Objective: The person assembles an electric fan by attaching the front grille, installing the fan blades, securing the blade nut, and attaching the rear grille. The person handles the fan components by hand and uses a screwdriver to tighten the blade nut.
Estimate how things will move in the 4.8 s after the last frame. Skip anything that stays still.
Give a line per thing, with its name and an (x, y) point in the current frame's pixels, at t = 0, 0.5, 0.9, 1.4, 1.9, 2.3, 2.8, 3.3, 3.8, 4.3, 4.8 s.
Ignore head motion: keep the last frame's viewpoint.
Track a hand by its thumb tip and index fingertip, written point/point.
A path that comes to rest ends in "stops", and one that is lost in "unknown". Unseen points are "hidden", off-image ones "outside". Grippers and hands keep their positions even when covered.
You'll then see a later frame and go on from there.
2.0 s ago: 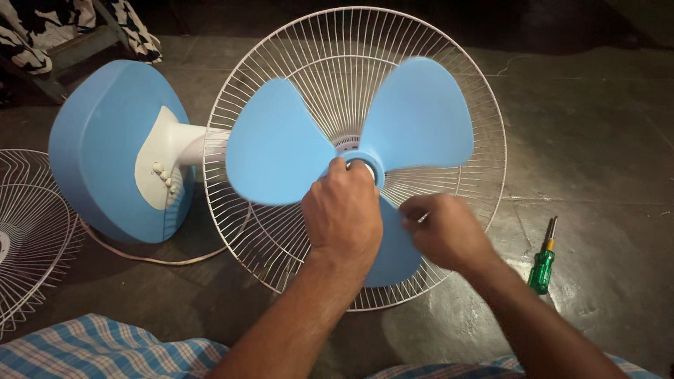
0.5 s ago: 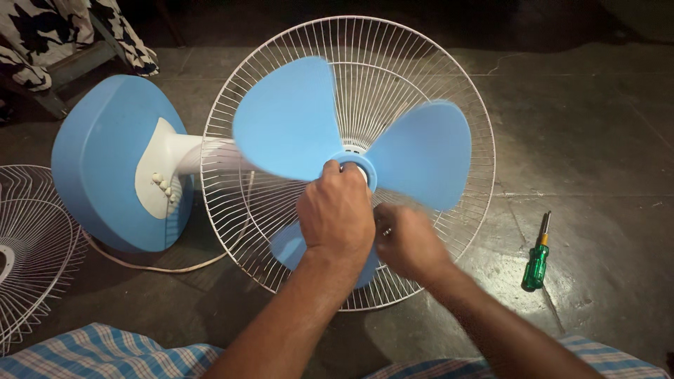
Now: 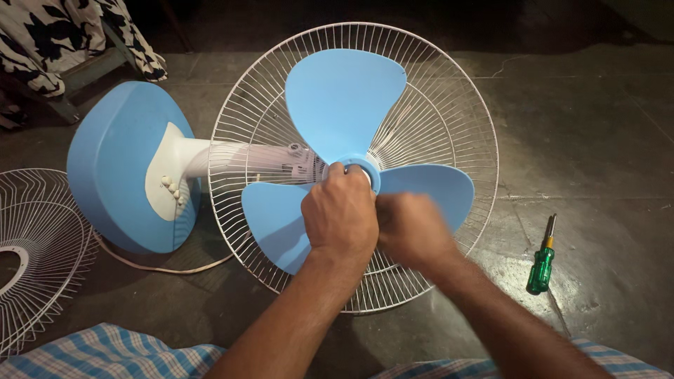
right hand: (372, 230)/(370, 212) (409, 208)/(407, 205) (339, 248)/(344, 238) (405, 185)/(411, 148) (413, 220)/(405, 219) (337, 247)/(344, 231) (405, 192)/(406, 172) (336, 247)/(341, 226) (396, 193)/(404, 150) (373, 242)/(375, 226) (383, 230)/(377, 215)

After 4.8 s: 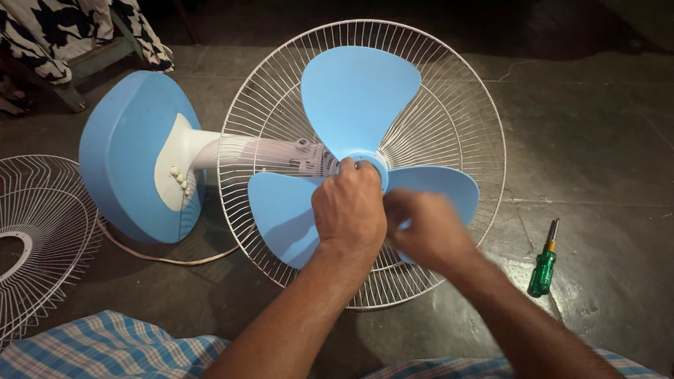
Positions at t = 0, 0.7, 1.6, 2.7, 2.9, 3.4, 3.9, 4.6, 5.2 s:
right hand: (389, 228)/(383, 213) (368, 243)/(370, 231) (422, 182)/(423, 178) (426, 193)/(418, 184) (397, 230)/(391, 222) (386, 221)/(392, 206) (415, 210)/(412, 210) (377, 232)/(378, 214) (406, 222)/(398, 210)

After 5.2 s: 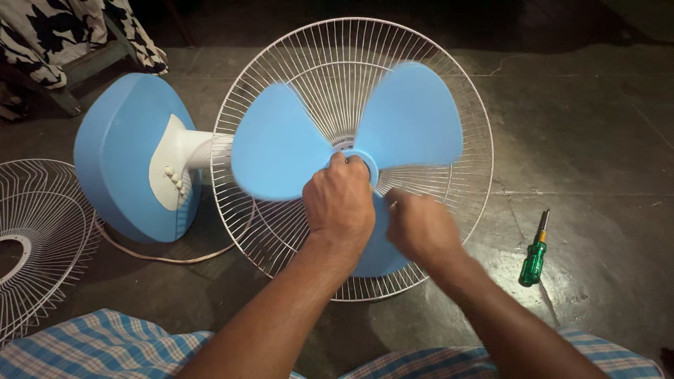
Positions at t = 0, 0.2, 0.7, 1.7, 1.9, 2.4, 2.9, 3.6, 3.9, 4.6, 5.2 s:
right hand: (398, 217)/(391, 206) (350, 234)/(357, 222) (386, 180)/(390, 156) (374, 206)/(378, 195) (395, 177)/(396, 139) (367, 231)/(372, 222) (393, 183)/(399, 163) (353, 235)/(362, 224) (373, 215)/(376, 208) (391, 224)/(389, 222) (393, 187)/(404, 170)

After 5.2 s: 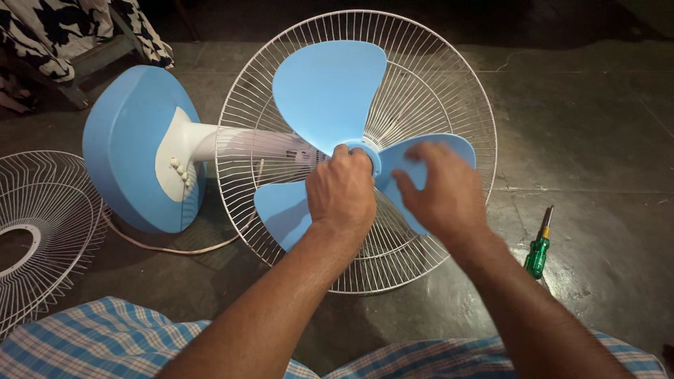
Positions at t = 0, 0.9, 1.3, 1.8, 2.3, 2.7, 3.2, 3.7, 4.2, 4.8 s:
right hand: (395, 179)/(406, 163) (361, 236)/(373, 232) (380, 197)/(387, 193) (412, 190)/(412, 189) (353, 226)/(361, 218) (415, 165)/(424, 138) (375, 236)/(382, 232) (390, 179)/(400, 165) (424, 192)/(416, 187) (360, 229)/(362, 219)

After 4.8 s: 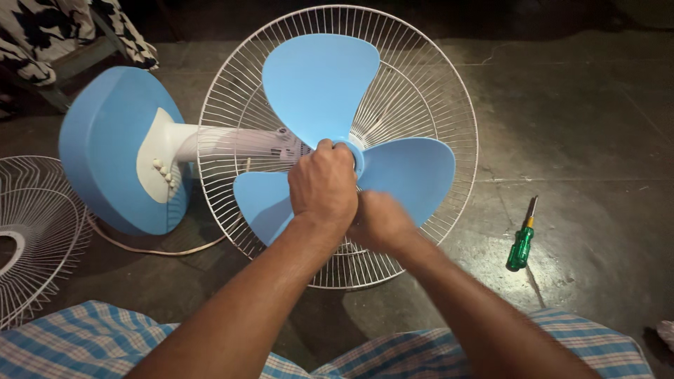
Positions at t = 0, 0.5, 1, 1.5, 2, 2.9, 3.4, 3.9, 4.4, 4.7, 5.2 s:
right hand: (348, 224)/(350, 214) (397, 161)/(385, 142) (371, 214)/(365, 200) (376, 181)/(374, 166) (400, 188)/(391, 179) (388, 154)/(395, 120) (350, 227)/(359, 222) (385, 160)/(397, 134) (401, 193)/(398, 185) (352, 226)/(359, 221) (386, 162)/(398, 130)

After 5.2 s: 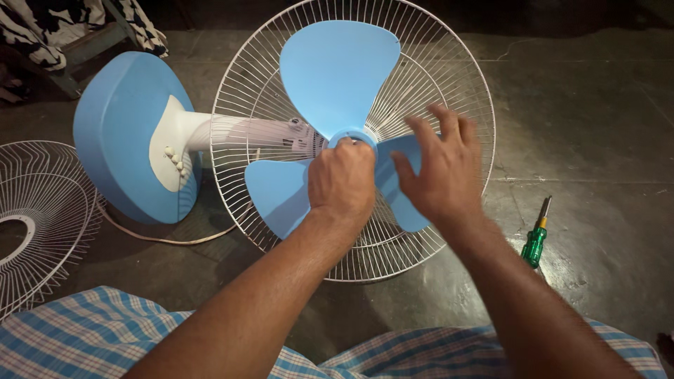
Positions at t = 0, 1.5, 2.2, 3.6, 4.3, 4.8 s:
right hand: (399, 156)/(413, 123) (418, 159)/(413, 151) (347, 208)/(351, 199) (396, 148)/(405, 116) (329, 222)/(333, 200) (400, 160)/(407, 123)

